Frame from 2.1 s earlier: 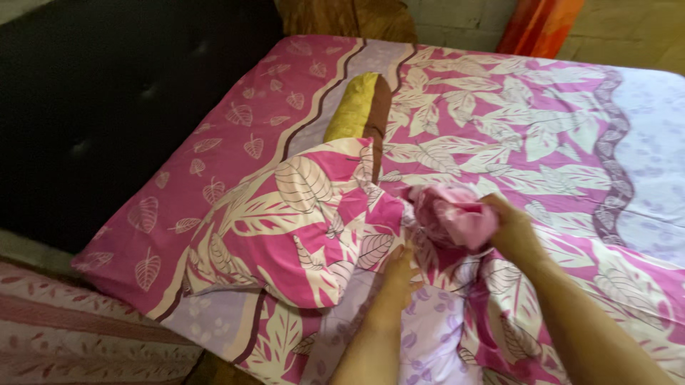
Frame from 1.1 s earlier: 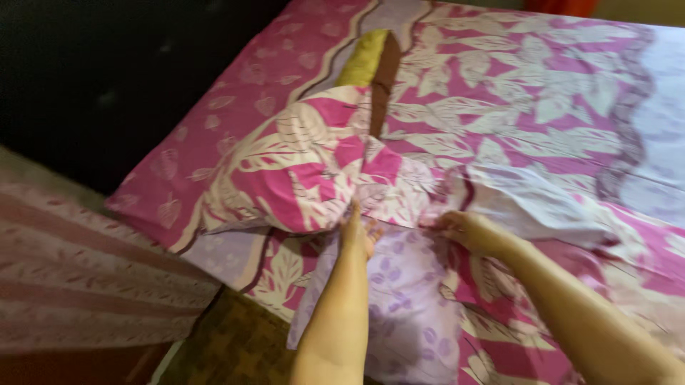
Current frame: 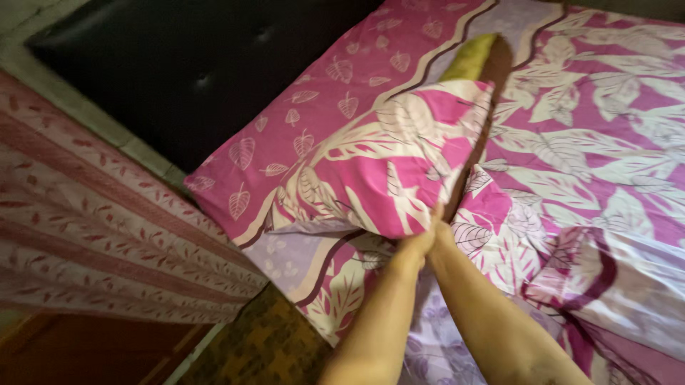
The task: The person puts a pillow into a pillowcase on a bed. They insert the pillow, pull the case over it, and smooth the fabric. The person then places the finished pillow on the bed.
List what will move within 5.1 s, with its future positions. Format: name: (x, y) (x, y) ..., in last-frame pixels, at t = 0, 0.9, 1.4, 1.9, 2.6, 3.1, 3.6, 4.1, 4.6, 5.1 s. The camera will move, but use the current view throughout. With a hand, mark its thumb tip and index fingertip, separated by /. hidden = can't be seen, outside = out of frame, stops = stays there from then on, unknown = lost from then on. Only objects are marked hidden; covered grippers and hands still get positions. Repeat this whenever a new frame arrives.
brown and yellow bolster pillow: (479, 134) (643, 317) (660, 333) (630, 323) (575, 252) (566, 234) (560, 234) (565, 267) (591, 284) (604, 291)
pink and lilac bolster pillowcase: (615, 283) (615, 283) (615, 283) (615, 283) (615, 283) (615, 283) (615, 283) (615, 283) (615, 283) outside
pink leaf-print pillow: (385, 166) (384, 238) stops
left hand: (433, 208)/(419, 210) (545, 263)/(517, 254) (645, 346)/(594, 288) outside/(566, 324) (589, 303)/(568, 265) (581, 288)/(558, 261) (591, 290)/(559, 245) (521, 298)/(493, 277) (519, 295)/(496, 280) (621, 370)/(579, 302)
right hand: (423, 228)/(423, 212) outside outside outside/(608, 349) (555, 267)/(570, 240) (565, 240)/(573, 246) (547, 245)/(560, 220) (652, 354)/(641, 335) outside/(682, 356) outside

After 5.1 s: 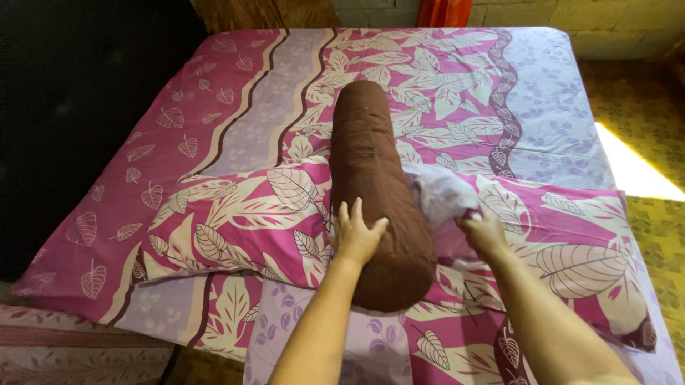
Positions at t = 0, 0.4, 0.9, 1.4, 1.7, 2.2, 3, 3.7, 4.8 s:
brown and yellow bolster pillow: (375, 187) (367, 185) (357, 191) stops
pink and lilac bolster pillowcase: (444, 203) (465, 154) (539, 113) (505, 239) (510, 245) (509, 226) (499, 241) (502, 237) (541, 219)
left hand: (385, 221)/(356, 197) (350, 195)/(336, 184) (441, 205)/(411, 170) (445, 181)/(446, 175) (516, 173)/(503, 163) (502, 230)/(501, 220) (490, 181)/(504, 179) (485, 169)/(502, 172) (496, 179)/(512, 175)
right hand: (458, 221)/(462, 218) (494, 144)/(496, 129) outside/(665, 62) (577, 198)/(572, 182) (518, 220)/(512, 216) (528, 206)/(517, 195) (511, 223)/(513, 203) (517, 213)/(497, 209) (579, 192)/(568, 184)

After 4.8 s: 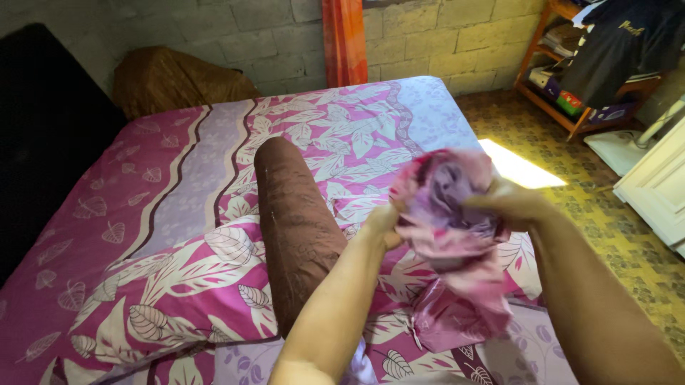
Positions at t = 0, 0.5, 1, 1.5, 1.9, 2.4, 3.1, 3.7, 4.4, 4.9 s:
pink and lilac bolster pillowcase: (449, 219) (446, 233) (426, 222) (442, 223) (435, 213) (444, 233) (423, 211) (452, 215) (484, 258) (460, 241)
left hand: (409, 194)/(421, 189) (433, 224)/(421, 209) (393, 176)/(416, 174) (413, 221)/(421, 219) (405, 188)/(413, 195) (409, 231)/(418, 231) (439, 214)/(431, 181) (467, 228)/(456, 207) (480, 268)/(495, 259) (438, 219)/(428, 206)
right hand: (468, 191)/(461, 187) (469, 200)/(454, 191) (451, 209)/(450, 205) (481, 197)/(463, 181) (447, 205)/(445, 194) (484, 181)/(460, 178) (464, 208)/(463, 199) (460, 205)/(451, 203) (451, 216)/(443, 209) (444, 223)/(439, 213)

